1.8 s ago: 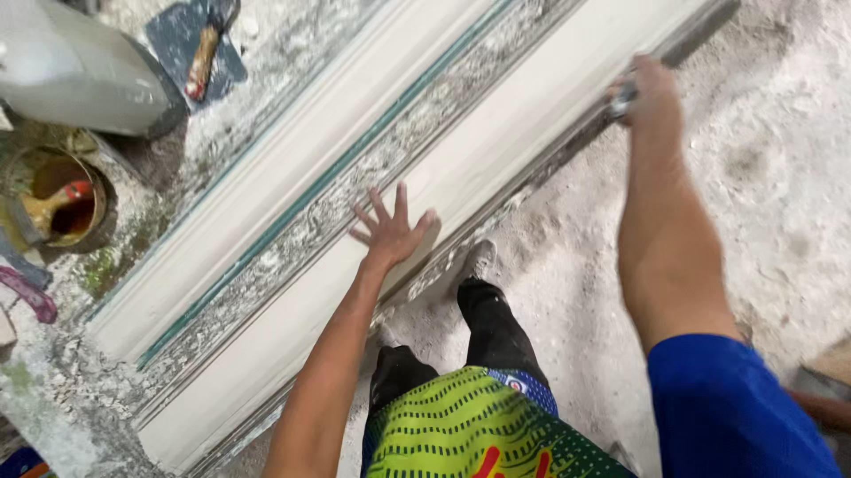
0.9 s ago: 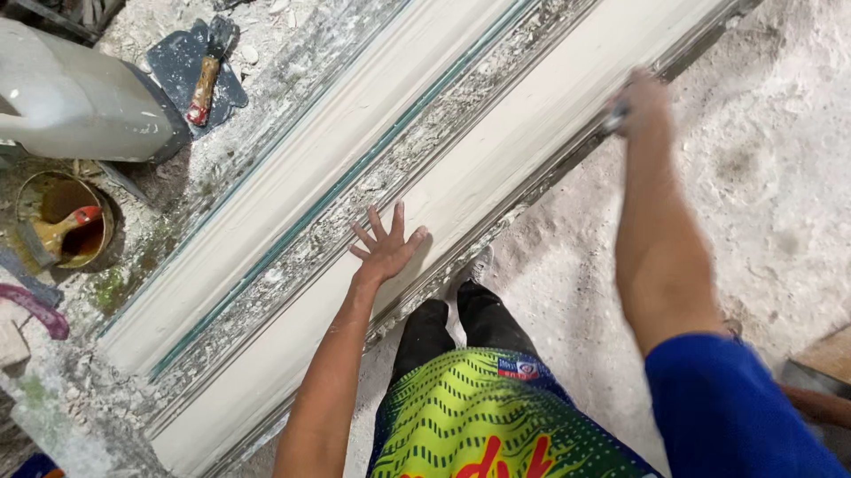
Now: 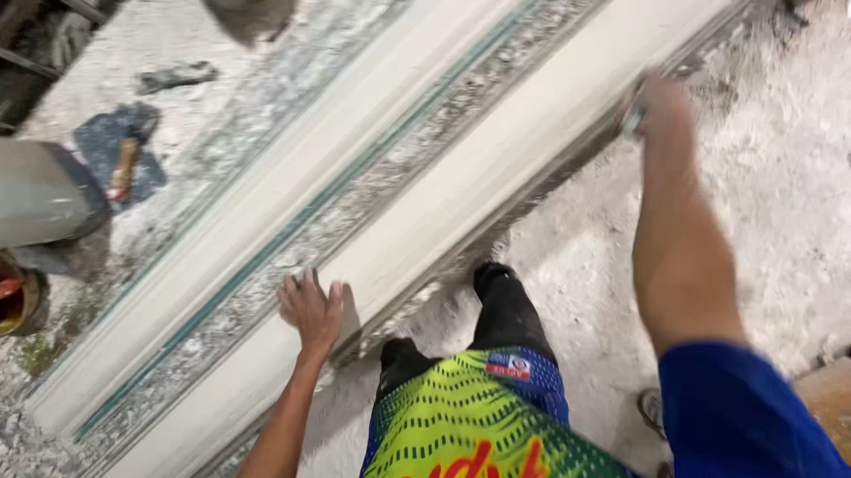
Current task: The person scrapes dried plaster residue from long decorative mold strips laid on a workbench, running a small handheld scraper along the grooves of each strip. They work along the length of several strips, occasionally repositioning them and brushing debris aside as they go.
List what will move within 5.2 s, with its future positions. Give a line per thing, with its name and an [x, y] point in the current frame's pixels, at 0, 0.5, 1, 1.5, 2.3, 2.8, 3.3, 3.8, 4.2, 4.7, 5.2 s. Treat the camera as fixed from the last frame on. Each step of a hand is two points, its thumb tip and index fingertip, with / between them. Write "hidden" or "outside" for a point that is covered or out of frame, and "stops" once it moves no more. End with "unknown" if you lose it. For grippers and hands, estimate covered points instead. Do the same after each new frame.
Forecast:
small metal hand scraper: [634, 114] [463, 255] [655, 86] [502, 232] outside [626, 122] [681, 74] outside outside outside outside
left hand: [340, 282]/[308, 263] [442, 209]/[408, 186] [446, 208]/[414, 184] [450, 216]/[418, 188] [603, 97]/[558, 68] [594, 95]/[553, 72] [595, 87]/[555, 65] outside outside outside outside
right hand: [641, 57]/[626, 67] [467, 217]/[475, 206] [664, 36]/[674, 28] [521, 176]/[525, 177] outside [657, 66]/[657, 80] [709, 8]/[693, 28] outside outside outside outside

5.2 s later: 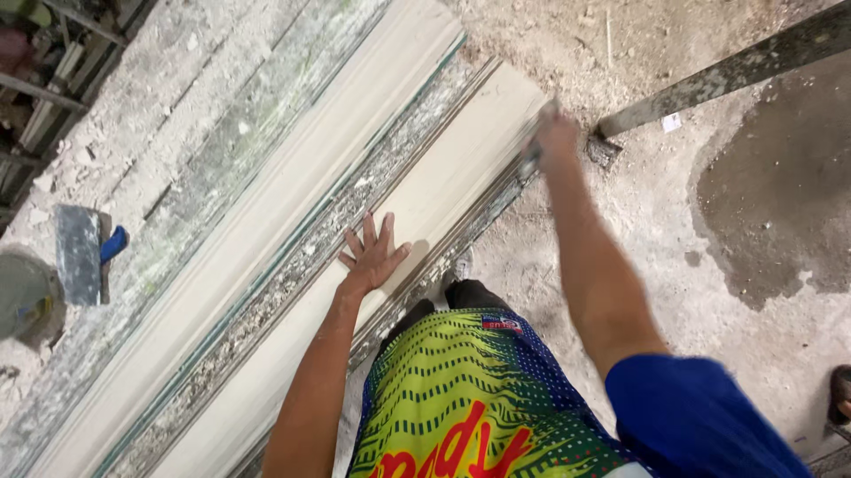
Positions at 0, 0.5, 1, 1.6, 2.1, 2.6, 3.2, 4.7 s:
small metal hand scraper: [535, 146] [513, 208] [537, 149] [532, 169] [522, 185] [491, 227] [604, 126] [636, 121]
right hand: [547, 102]/[541, 122] [512, 164]/[501, 176] [546, 90]/[527, 113] [543, 141]/[528, 148] [536, 149]/[521, 156] [510, 186]/[500, 198] [592, 86]/[592, 109] [596, 127]/[597, 106]

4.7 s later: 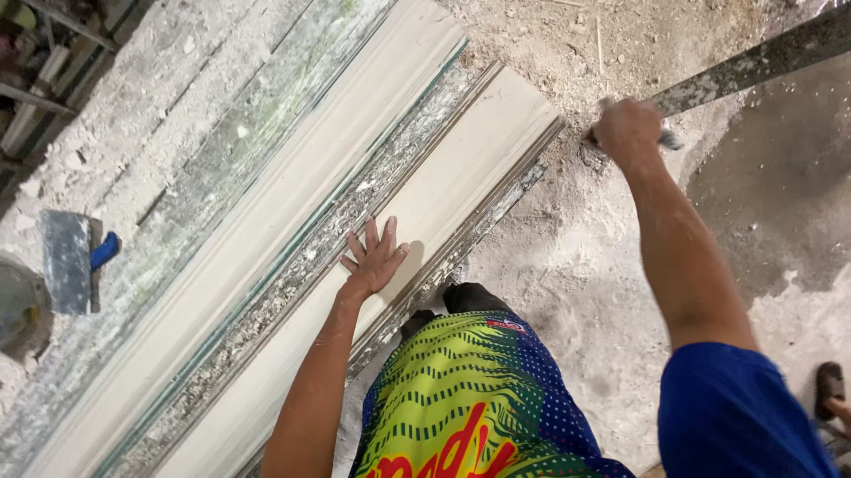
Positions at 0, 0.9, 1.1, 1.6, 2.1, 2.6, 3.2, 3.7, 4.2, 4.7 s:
small metal hand scraper: [636, 123] [419, 177] [396, 182] [466, 108] [468, 105] [476, 102] [491, 88] [473, 98] [477, 88] [484, 124]
right hand: [596, 129]/[597, 108] [421, 125]/[419, 139] [403, 135]/[415, 143] [455, 78]/[464, 93] [459, 71]/[470, 87] [471, 55]/[467, 74] [499, 38]/[486, 53] [481, 50]/[477, 70] [481, 50]/[483, 59] [466, 131]/[438, 136]

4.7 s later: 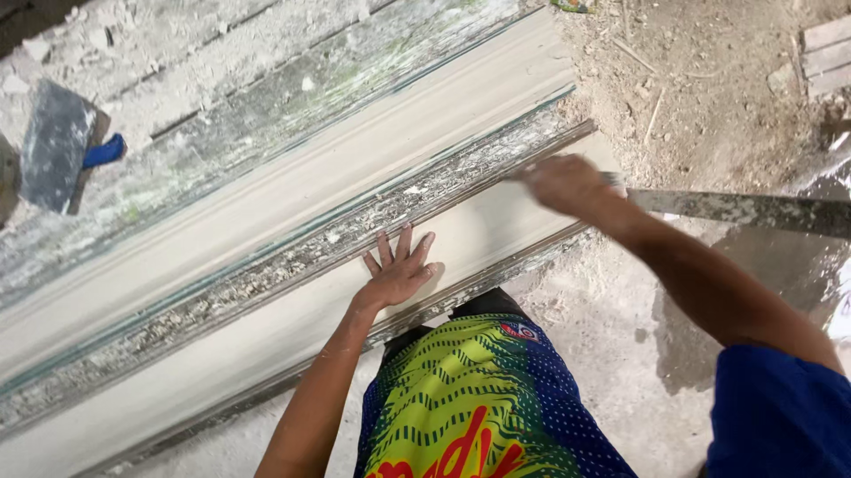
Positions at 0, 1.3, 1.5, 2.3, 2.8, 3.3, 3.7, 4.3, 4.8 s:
small metal hand scraper: [558, 178] [510, 165] [369, 239] [510, 157] [237, 292] [218, 287] [383, 204] [56, 375] [97, 345]
left hand: [435, 268]/[430, 237] [288, 306]/[242, 348] [294, 300]/[246, 342] [310, 288]/[263, 325] [338, 280]/[297, 287] [193, 347]/[164, 367] [167, 336]/[136, 372] [181, 355]/[179, 340] [36, 415]/[29, 419]
right hand: [539, 177]/[507, 168] [505, 183]/[492, 174] [370, 250]/[360, 244] [502, 171]/[493, 155] [222, 309]/[237, 294] [195, 309]/[225, 284] [367, 216]/[373, 194] [21, 404]/[59, 379] [75, 374]/[113, 344]

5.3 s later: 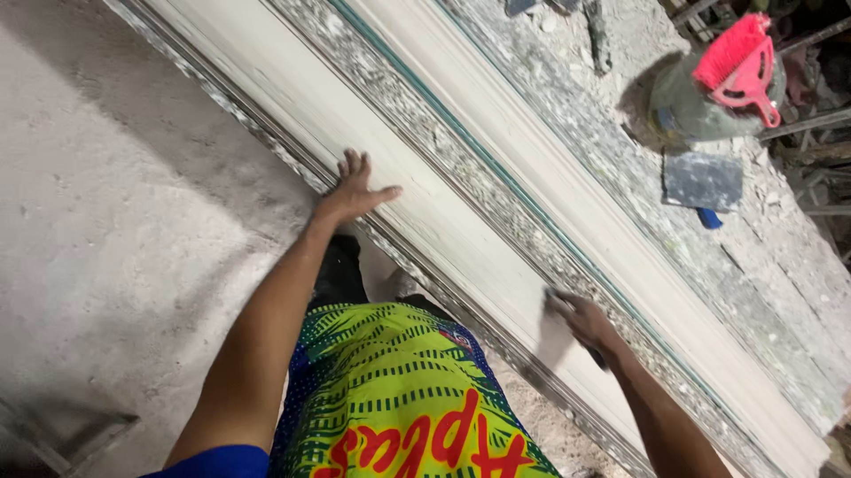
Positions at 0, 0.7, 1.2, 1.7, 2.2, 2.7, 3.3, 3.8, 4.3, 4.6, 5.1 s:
small metal hand scraper: [569, 316] [275, 18] [507, 244] [425, 163] outside [403, 148] outside [284, 35] outside outside [269, 6]
left hand: [401, 189]/[362, 151] [315, 130]/[316, 122] [271, 76]/[231, 37] [261, 86]/[247, 53] outside outside [186, 7]/outside [160, 18]/outside [166, 24]/outside [166, 14]/outside [165, 28]/outside
right hand: [553, 300]/[550, 291] outside/[254, 15] [486, 226]/[489, 228] [395, 136]/[401, 135] outside [373, 121]/[386, 127] outside [270, 23]/[279, 32] outside/[241, 0] outside [277, 17]/outside

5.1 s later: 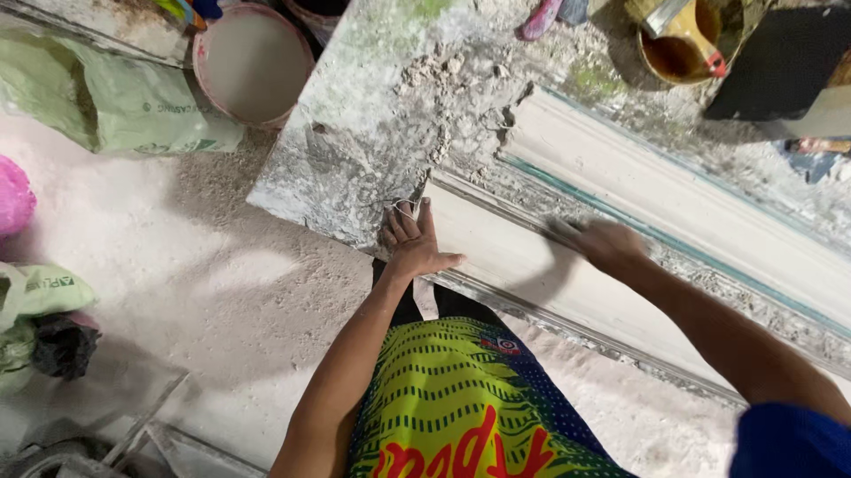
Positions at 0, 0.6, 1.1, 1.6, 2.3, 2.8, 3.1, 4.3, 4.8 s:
small metal hand scraper: [566, 230] [498, 203] [574, 244] [436, 189] [429, 185] [418, 183] [495, 228] [559, 212] [494, 182]
left hand: [462, 258]/[419, 199] [458, 261]/[415, 200] [452, 264]/[408, 205] [445, 264]/[401, 205] [445, 266]/[401, 205] [445, 265]/[401, 206] [431, 267]/[388, 208] [375, 269]/[349, 234] [352, 276]/[328, 254]
right hand: [578, 238]/[535, 223] [500, 214]/[480, 192] [561, 245]/[553, 230] [443, 196]/[441, 186] [434, 196]/[435, 193] [418, 196]/[417, 190] [493, 241]/[488, 226] [559, 218]/[553, 204] [501, 190]/[500, 183]

